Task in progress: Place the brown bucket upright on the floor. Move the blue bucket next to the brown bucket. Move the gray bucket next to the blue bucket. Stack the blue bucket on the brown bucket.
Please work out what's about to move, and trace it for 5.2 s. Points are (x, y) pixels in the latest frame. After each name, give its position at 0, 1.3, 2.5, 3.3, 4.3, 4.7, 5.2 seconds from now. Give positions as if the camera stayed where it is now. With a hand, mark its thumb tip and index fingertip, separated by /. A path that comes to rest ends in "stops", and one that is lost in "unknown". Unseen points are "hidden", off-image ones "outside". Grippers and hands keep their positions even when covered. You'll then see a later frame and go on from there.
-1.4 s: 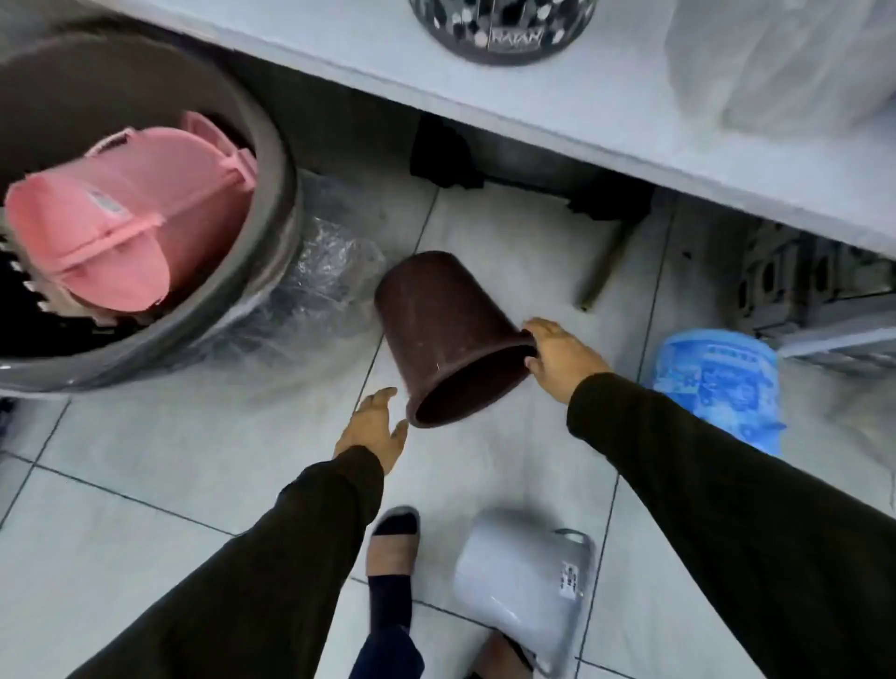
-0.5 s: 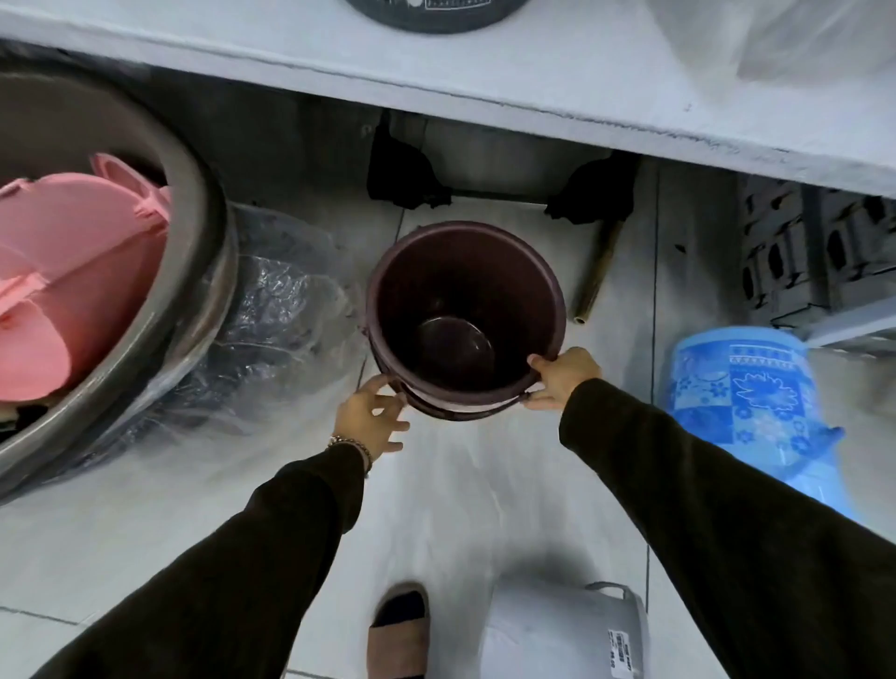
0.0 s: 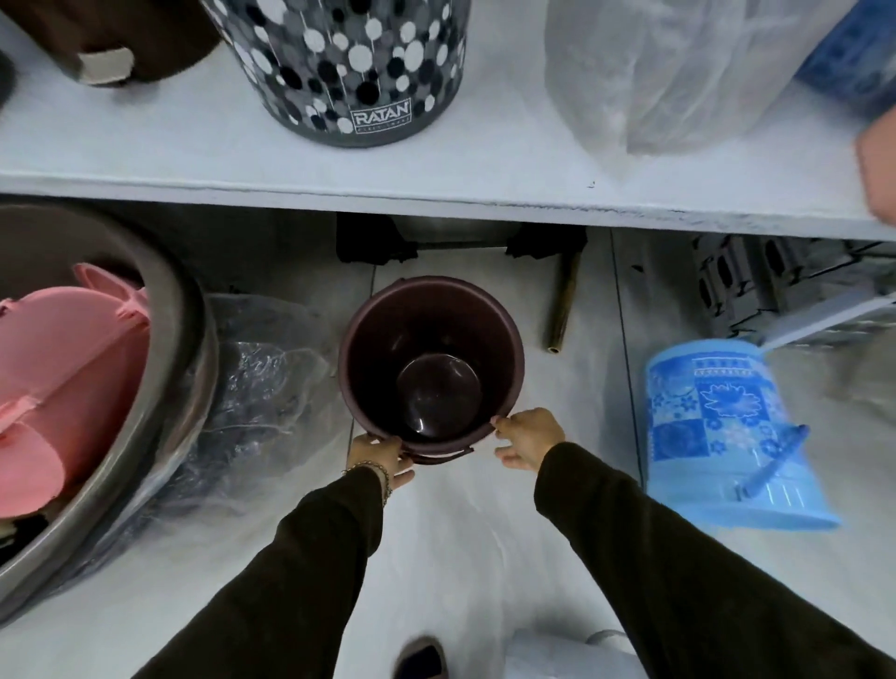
blue bucket: (725, 435) (799, 456) (788, 445) (788, 445) (800, 427) (829, 468) (627, 445)
gray bucket: (571, 658) (571, 658) outside (577, 613) (592, 651) (598, 668) (598, 668)
left hand: (404, 439)/(388, 437) (736, 485)/(682, 443) outside outside (764, 466)/(711, 451) (745, 527)/(705, 486) (546, 585)/(466, 542)
right hand: (492, 420)/(507, 422) outside/(885, 464) outside outside (889, 454)/outside outside (813, 418)/(828, 330)

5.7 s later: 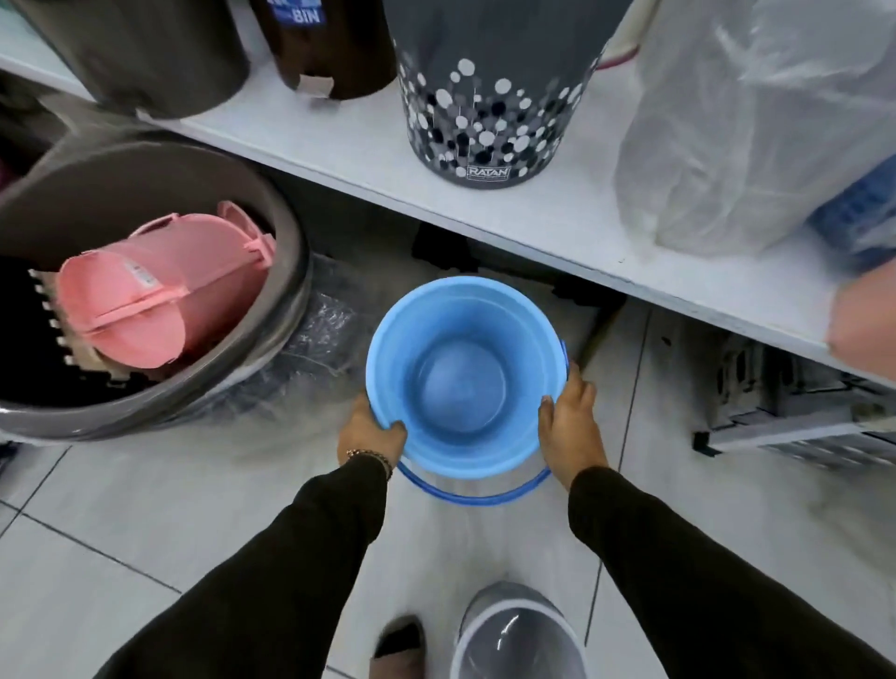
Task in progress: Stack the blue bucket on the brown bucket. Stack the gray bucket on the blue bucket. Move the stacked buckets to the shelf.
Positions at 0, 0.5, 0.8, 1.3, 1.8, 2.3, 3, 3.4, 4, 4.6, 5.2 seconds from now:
brown bucket: (457, 367) (457, 367) (457, 367) (457, 367) (457, 367) (457, 367) (457, 482) (444, 425) (410, 362) hidden outside
blue bucket: (466, 378) (462, 403) (458, 430) (458, 430) (458, 430) (458, 430) (463, 407) (454, 420) (410, 411) hidden outside
gray bucket: (518, 637) (518, 637) (518, 637) (512, 649) (614, 563) (488, 390) (466, 413) (457, 426) (438, 378) hidden outside
left hand: (400, 424)/(380, 402) (411, 441)/(386, 396) (438, 481)/(431, 434) outside/(447, 676) (553, 667)/(541, 603) (422, 453)/(408, 412) (431, 441)/(419, 465) (412, 463)/(395, 461) (241, 537)/(184, 526) unknown
right hand: (546, 401)/(567, 361) (514, 450)/(548, 416) (546, 508)/(576, 468) outside outside/(743, 670) (567, 431)/(578, 411) (506, 428)/(531, 422) (498, 455)/(520, 445) (576, 522)/(634, 465) unknown

